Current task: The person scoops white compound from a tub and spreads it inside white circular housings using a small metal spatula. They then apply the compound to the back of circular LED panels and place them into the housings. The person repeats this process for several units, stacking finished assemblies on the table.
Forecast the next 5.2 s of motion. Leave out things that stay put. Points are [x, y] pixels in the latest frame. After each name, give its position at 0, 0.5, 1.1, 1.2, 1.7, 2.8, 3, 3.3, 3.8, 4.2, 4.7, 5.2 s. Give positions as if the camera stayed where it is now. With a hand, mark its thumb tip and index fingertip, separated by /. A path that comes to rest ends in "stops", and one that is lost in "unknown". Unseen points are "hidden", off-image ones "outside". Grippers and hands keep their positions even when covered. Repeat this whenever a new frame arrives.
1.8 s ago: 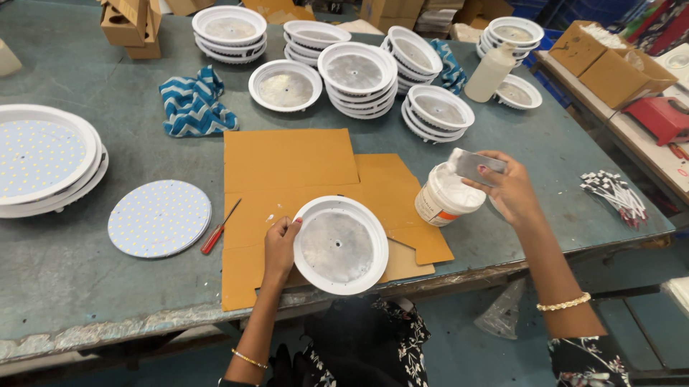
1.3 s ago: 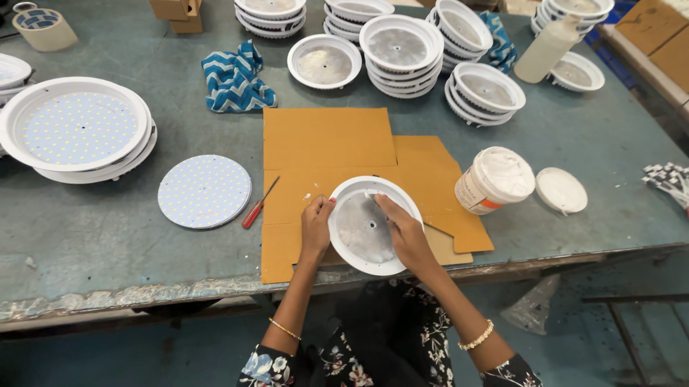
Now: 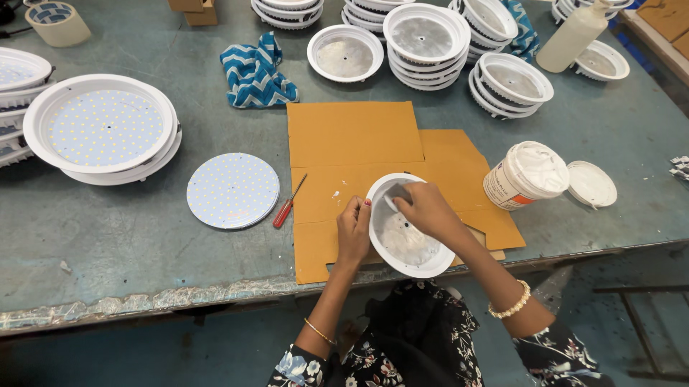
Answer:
small metal spatula: [395, 200] [425, 254] [381, 205] [377, 218] [423, 250] [421, 249] [433, 241] [422, 254] [403, 242] [434, 258] [429, 212] [420, 202]
right hand: [396, 201]/[397, 198] [443, 259]/[421, 252] [386, 208]/[380, 203] [387, 224]/[376, 216] [448, 256]/[426, 243] [437, 250]/[426, 238] [445, 249]/[435, 237] [430, 256]/[429, 253] [419, 249]/[397, 240] [462, 263]/[427, 263] [433, 215]/[420, 208] [422, 211]/[410, 204]

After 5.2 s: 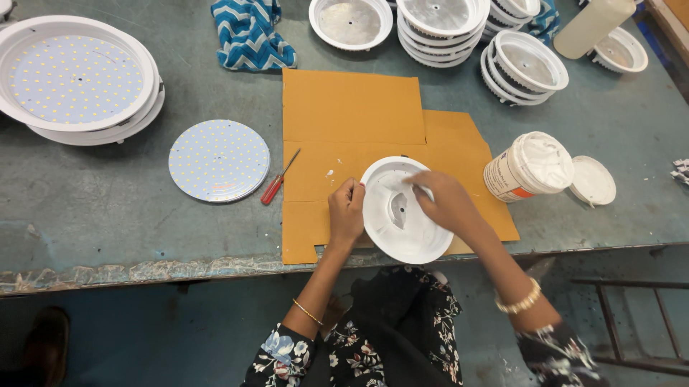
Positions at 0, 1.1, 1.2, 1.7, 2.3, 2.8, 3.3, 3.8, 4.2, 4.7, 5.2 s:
small metal spatula: [416, 187] [433, 223] [440, 191] [442, 205] [398, 212] [388, 224] [429, 198] [425, 185] [436, 223] [528, 145] [512, 145]
left hand: [361, 183]/[358, 200] [365, 185]/[363, 201] [364, 185]/[363, 200] [365, 186]/[363, 201] [364, 184]/[362, 200] [362, 185]/[361, 200] [361, 183]/[359, 200] [359, 181]/[358, 196] [346, 169]/[332, 165] [261, 149]/[196, 111] [259, 143]/[191, 103]
right hand: [417, 196]/[405, 188] [434, 229]/[424, 219] [437, 195]/[431, 185] [436, 205]/[440, 204] [409, 209]/[398, 199] [404, 233]/[383, 221] [439, 205]/[429, 191] [427, 196]/[420, 187] [437, 225]/[427, 208] [525, 150]/[524, 129] [504, 151]/[510, 125]

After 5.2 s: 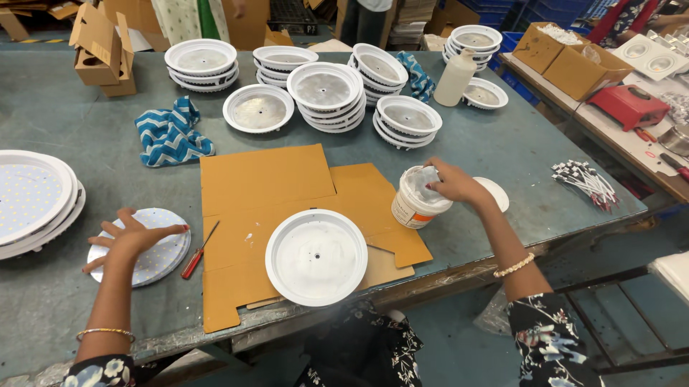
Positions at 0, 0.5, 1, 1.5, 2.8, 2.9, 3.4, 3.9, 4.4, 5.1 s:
small metal spatula: [428, 180] [429, 176] [440, 172] [447, 177] [364, 226] [364, 227] [374, 234] [367, 234] [368, 229] [376, 255]
circular LED panel: [140, 245] [111, 220] [239, 259] [322, 261] [331, 260] [331, 263] [332, 264] [338, 267] [341, 262] [331, 260]
left hand: [199, 225]/[131, 202] [113, 190]/[94, 186] [172, 259]/[213, 231] [269, 247]/[318, 226] [296, 257]/[327, 241] [300, 257]/[333, 244] [309, 260]/[334, 245] [331, 256]/[338, 227] [321, 247]/[346, 240] [299, 237]/[335, 228]
right hand: [424, 186]/[422, 164] [424, 181]/[433, 164] [438, 170]/[452, 160] [449, 176]/[459, 168] [363, 233]/[361, 227] [361, 229]/[362, 225] [367, 238]/[370, 234] [359, 238]/[361, 237] [358, 234]/[363, 224] [376, 255]/[363, 245]

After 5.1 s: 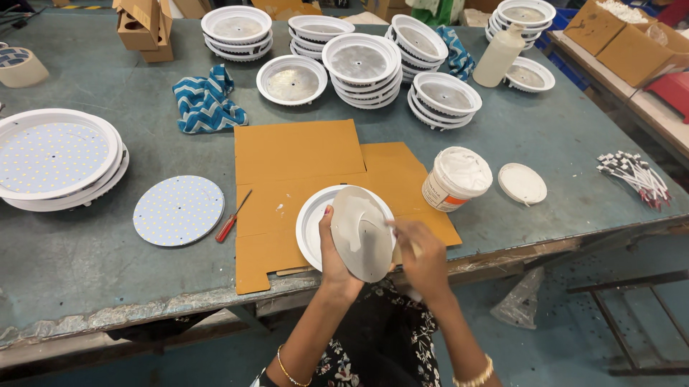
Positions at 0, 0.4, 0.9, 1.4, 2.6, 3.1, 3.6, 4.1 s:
small metal spatula: [401, 234] [375, 245] [387, 247] [385, 247] [366, 261] [381, 251] [361, 217] [386, 230]
left hand: [326, 211]/[361, 205] [322, 213]/[351, 202] [335, 216]/[357, 205] [350, 224]/[352, 192] [316, 218]/[347, 205] [332, 225]/[352, 211] [327, 218]/[354, 208] [319, 210]/[358, 202]
right hand: [400, 235]/[388, 224] [388, 255]/[376, 235] [385, 249]/[385, 241] [381, 248]/[380, 245] [375, 262]/[363, 248] [375, 250]/[378, 248] [364, 220]/[355, 205] [385, 236]/[372, 221]

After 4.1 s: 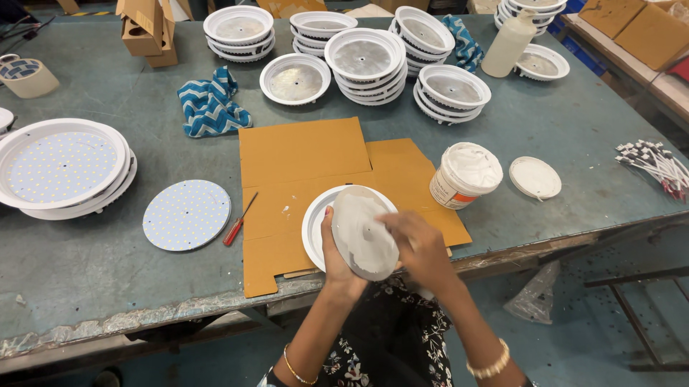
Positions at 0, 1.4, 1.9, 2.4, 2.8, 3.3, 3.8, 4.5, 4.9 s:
small metal spatula: [393, 229] [376, 261] [392, 243] [362, 254] [394, 199] [392, 232] [409, 237] [424, 215] [428, 216]
circular LED panel: [365, 233] [362, 232] [361, 221] [362, 221] [376, 231] [364, 231] [344, 219] [353, 232] [353, 234]
left hand: [325, 211]/[365, 201] [323, 214]/[358, 200] [332, 213]/[356, 200] [325, 205]/[360, 195] [339, 210]/[378, 204] [325, 210]/[364, 202] [310, 206]/[340, 193] [375, 249]/[374, 222] [316, 246]/[294, 226]
right hand: [392, 234]/[378, 220] [385, 268]/[370, 249] [385, 243]/[388, 239] [380, 261]/[355, 243] [391, 206]/[380, 193] [392, 238]/[379, 222] [406, 238]/[396, 225] [423, 215]/[422, 208] [427, 217]/[427, 208]

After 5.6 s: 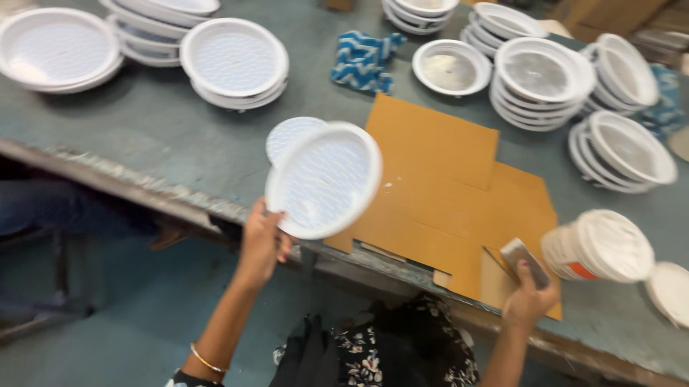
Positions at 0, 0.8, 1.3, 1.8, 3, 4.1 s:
white circular light housing: [323, 181] [140, 112] [167, 119] hidden hidden hidden
small metal spatula: [524, 263] [514, 266] [485, 264] [474, 264] [592, 237] [581, 241]
circular LED panel: [324, 180] [143, 116] hidden hidden hidden hidden
white circular light housing: [451, 68] [451, 68] [451, 68] [446, 65] [408, 211] [411, 212]
left hand: [281, 211]/[282, 203] [179, 122]/[110, 119] [401, 92]/[387, 90] [422, 77]/[399, 59] [398, 174]/[398, 171] [389, 177]/[399, 176]
right hand: [522, 263]/[532, 259] [513, 265]/[519, 259] [484, 265]/[487, 257] [471, 263]/[473, 253] [588, 237]/[586, 227] [571, 249]/[575, 223]

